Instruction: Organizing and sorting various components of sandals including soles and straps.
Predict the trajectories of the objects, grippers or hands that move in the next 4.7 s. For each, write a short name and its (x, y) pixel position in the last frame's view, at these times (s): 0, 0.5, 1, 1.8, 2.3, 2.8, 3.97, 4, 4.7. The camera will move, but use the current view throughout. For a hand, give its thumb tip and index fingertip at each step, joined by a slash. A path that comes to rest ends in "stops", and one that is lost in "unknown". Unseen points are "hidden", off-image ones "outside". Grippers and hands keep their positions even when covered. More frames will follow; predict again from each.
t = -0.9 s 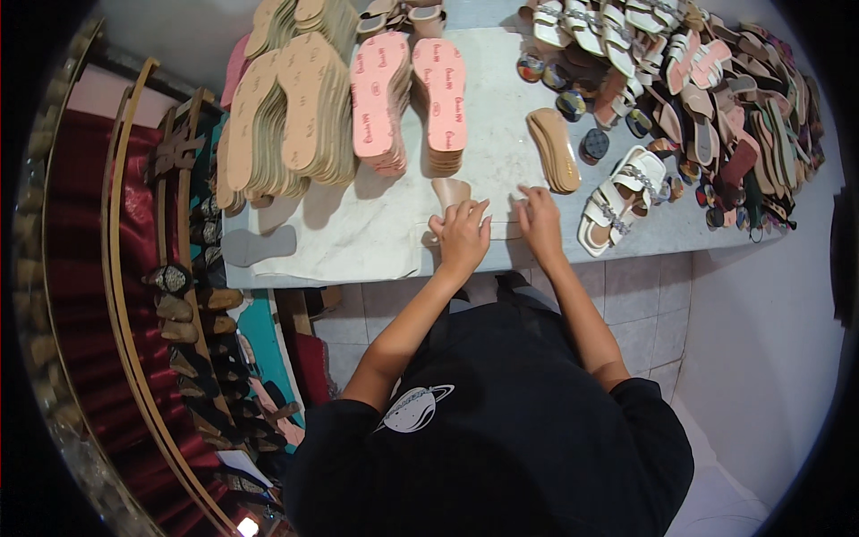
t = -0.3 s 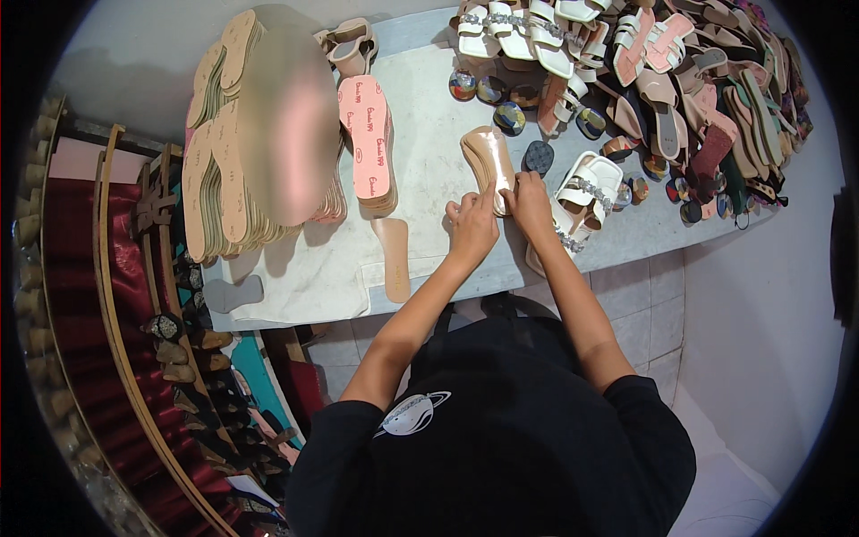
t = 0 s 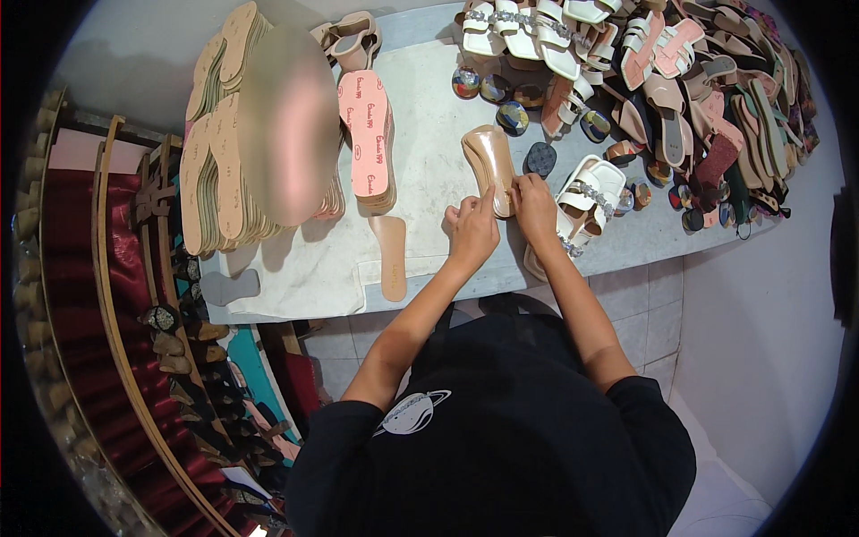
glossy tan insole liner: (495, 168) (496, 165) (496, 166) (505, 154) (487, 125) (411, 243) (394, 259) stops
left hand: (490, 217)/(489, 189) (482, 219)/(490, 186) (479, 220)/(484, 190) (482, 221)/(482, 186) (479, 207)/(474, 186) (405, 270)/(402, 258) (396, 278)/(375, 257) (392, 271)/(371, 251) (391, 248)/(383, 223)
right hand: (512, 191)/(518, 184) (502, 206)/(523, 176) (498, 206)/(519, 177) (523, 167)/(519, 171) (512, 153)/(509, 148) (425, 241)/(421, 239) (414, 235)/(418, 215) (414, 234)/(418, 213) (401, 247)/(393, 223)

